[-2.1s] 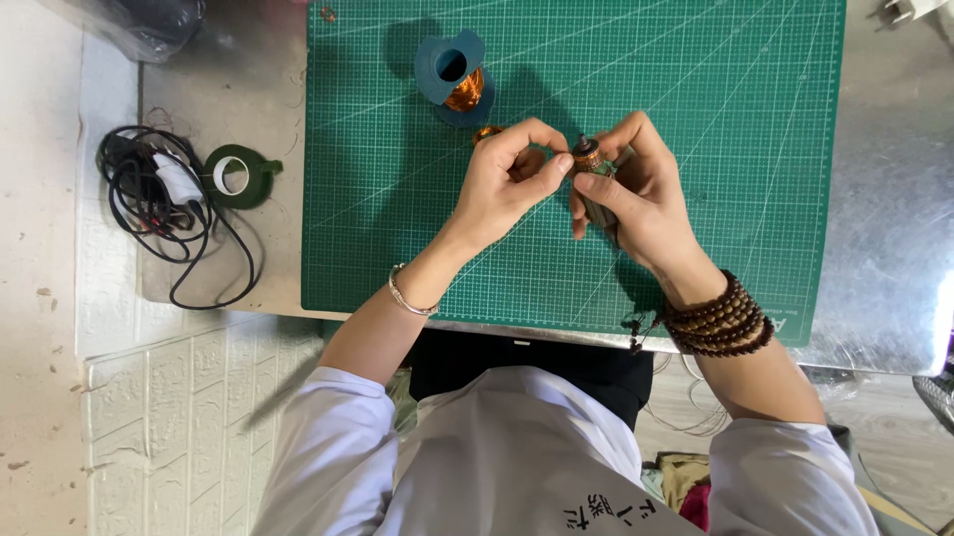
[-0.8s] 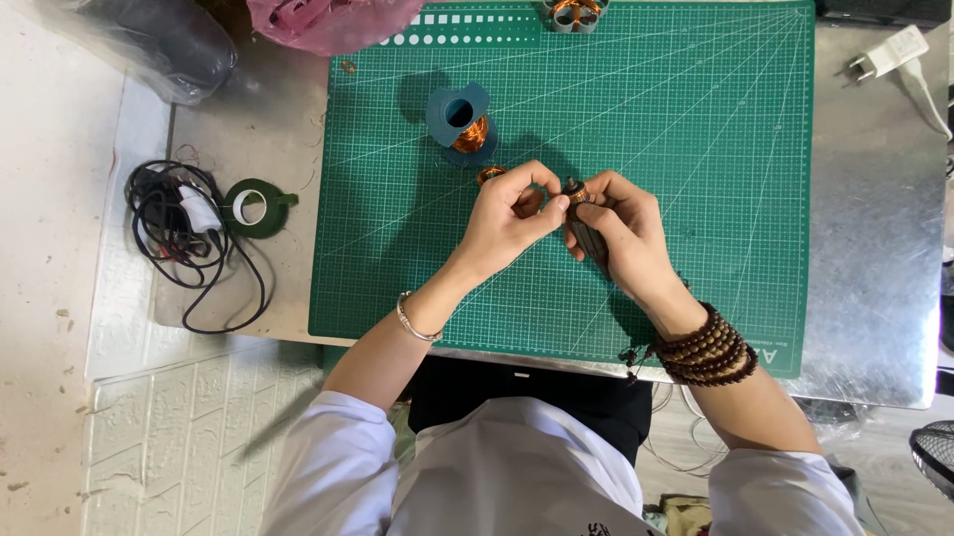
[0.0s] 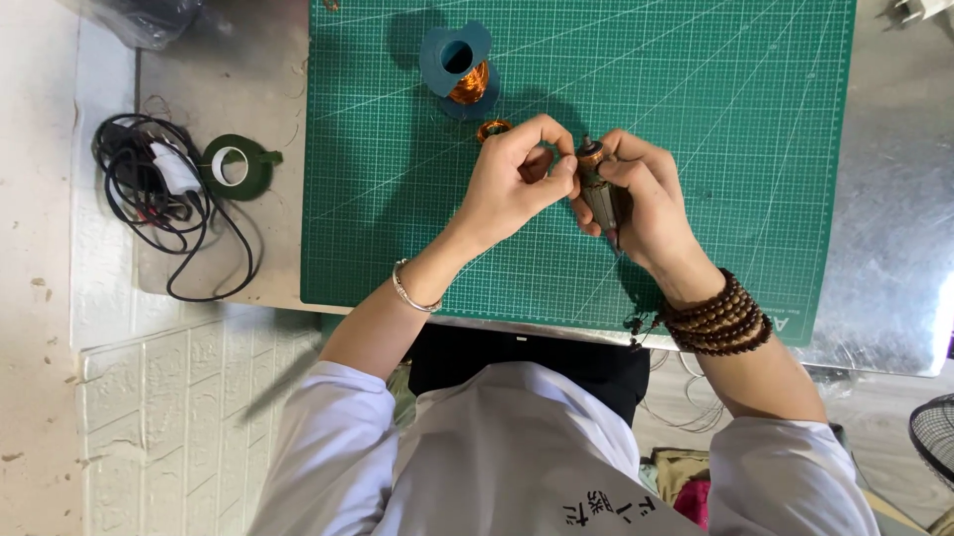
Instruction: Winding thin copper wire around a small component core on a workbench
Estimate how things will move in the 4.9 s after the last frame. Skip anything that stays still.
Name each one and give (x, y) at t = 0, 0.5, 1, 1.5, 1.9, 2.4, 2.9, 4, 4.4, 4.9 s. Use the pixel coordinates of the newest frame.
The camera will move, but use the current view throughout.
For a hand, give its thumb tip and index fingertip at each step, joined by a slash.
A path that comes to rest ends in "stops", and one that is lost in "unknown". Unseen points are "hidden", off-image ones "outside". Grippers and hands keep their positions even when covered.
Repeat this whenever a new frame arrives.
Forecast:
small motor armature with copper commutator: (598, 189) (593, 190) (591, 182) (593, 180) (585, 183) (592, 179) (596, 181) (600, 188) (606, 194) (602, 209)
left hand: (572, 163)/(579, 160) (573, 163)/(576, 159) (572, 154)/(569, 151) (568, 151)/(565, 150) (572, 153)/(562, 157) (570, 153)/(567, 153) (573, 152)/(576, 152) (573, 159)/(573, 159) (576, 167)/(583, 151) (587, 184)/(608, 160)
right hand: (599, 168)/(582, 176) (605, 162)/(571, 171) (604, 150)/(581, 154) (577, 179)/(576, 155) (581, 162)/(562, 158) (586, 157)/(564, 155) (597, 154)/(569, 156) (604, 159)/(558, 171) (616, 167)/(571, 184) (614, 176)/(553, 196)

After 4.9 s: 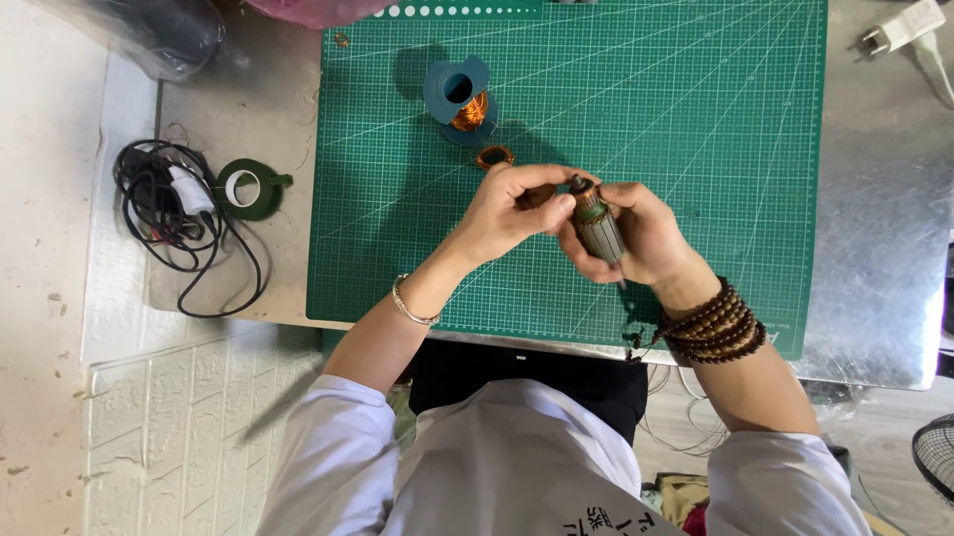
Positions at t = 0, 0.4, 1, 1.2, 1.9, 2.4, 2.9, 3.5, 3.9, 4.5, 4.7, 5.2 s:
small motor armature with copper commutator: (595, 226) (586, 198) (594, 207) (598, 208) (595, 205) (592, 199) (583, 200) (588, 196) (591, 203) (594, 209) stops
left hand: (579, 202)/(599, 180) (570, 179)/(571, 158) (577, 188)/(580, 165) (581, 190)/(579, 171) (563, 185)/(571, 175) (561, 173)/(567, 166) (561, 171)/(565, 169) (562, 180)/(564, 177) (569, 179)/(573, 178) (571, 183)/(575, 179) (567, 183)/(569, 179) (576, 192)/(570, 188)
right hand: (605, 195)/(548, 214) (578, 185)/(566, 174) (590, 188)/(575, 199) (593, 189)/(579, 201) (591, 185)/(576, 199) (569, 197)/(580, 176) (569, 186)/(561, 174) (576, 185)/(568, 168) (583, 186)/(565, 185) (585, 197)/(590, 166) (578, 198)/(590, 174) (593, 188)/(583, 190)

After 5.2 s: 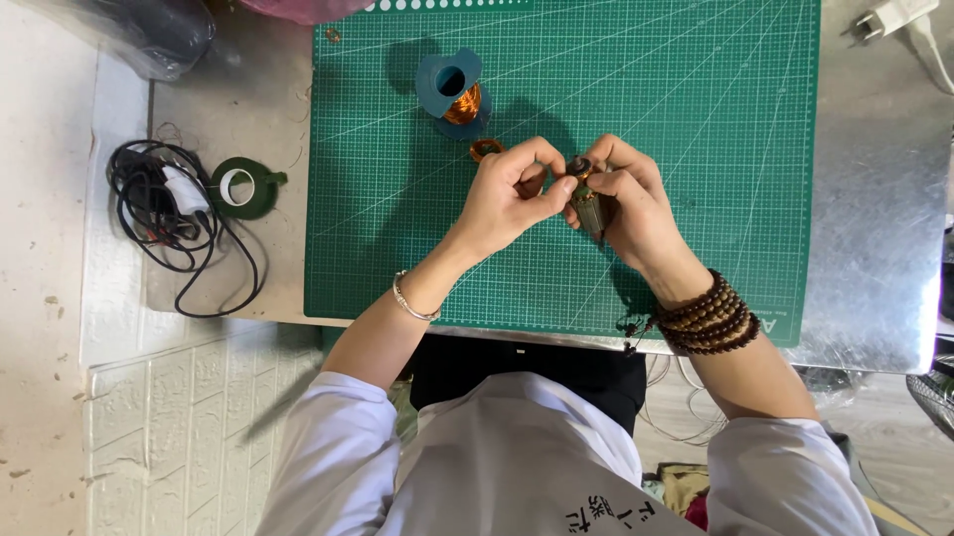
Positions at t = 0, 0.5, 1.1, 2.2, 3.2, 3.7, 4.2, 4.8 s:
left hand: (571, 181)/(566, 177) (572, 182)/(566, 178) (575, 183)/(569, 182) (580, 182)/(594, 170) (559, 166)/(559, 163) (551, 170)/(559, 169) (553, 171)/(561, 168) (559, 178)/(569, 171)
right hand: (588, 177)/(579, 179) (590, 182)/(580, 184) (583, 182)/(575, 183) (585, 190)/(559, 117) (579, 168)/(566, 169) (579, 173)/(567, 174) (579, 182)/(570, 180) (584, 174)/(578, 184)

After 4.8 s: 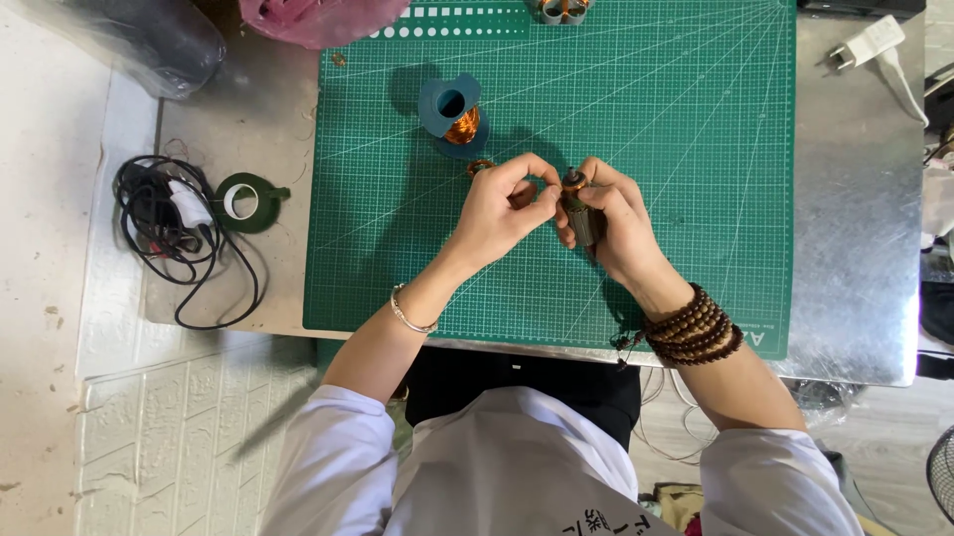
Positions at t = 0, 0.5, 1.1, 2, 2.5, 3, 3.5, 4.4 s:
right hand: (578, 191)/(573, 201) (572, 193)/(573, 206) (556, 200)/(563, 187) (553, 201)/(569, 193) (552, 203)/(571, 193) (557, 196)/(569, 197) stops

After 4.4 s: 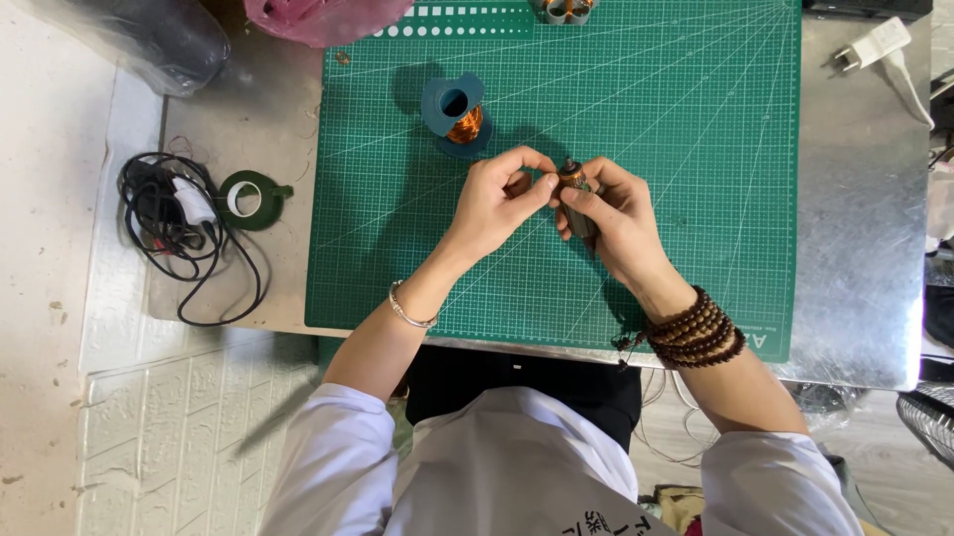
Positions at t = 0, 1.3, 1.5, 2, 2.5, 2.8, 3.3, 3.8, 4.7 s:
small motor armature with copper commutator: (578, 204) (579, 204) (580, 205) (581, 206) (583, 214) (580, 218) (580, 228) (573, 198) (577, 199)
right hand: (562, 192)/(565, 197) (571, 186)/(556, 198) (572, 186)/(556, 198) (573, 186)/(557, 201) (576, 195)/(546, 194) (578, 200)/(540, 194) (580, 208)/(538, 213) (563, 190)/(545, 184) (574, 183)/(554, 184)

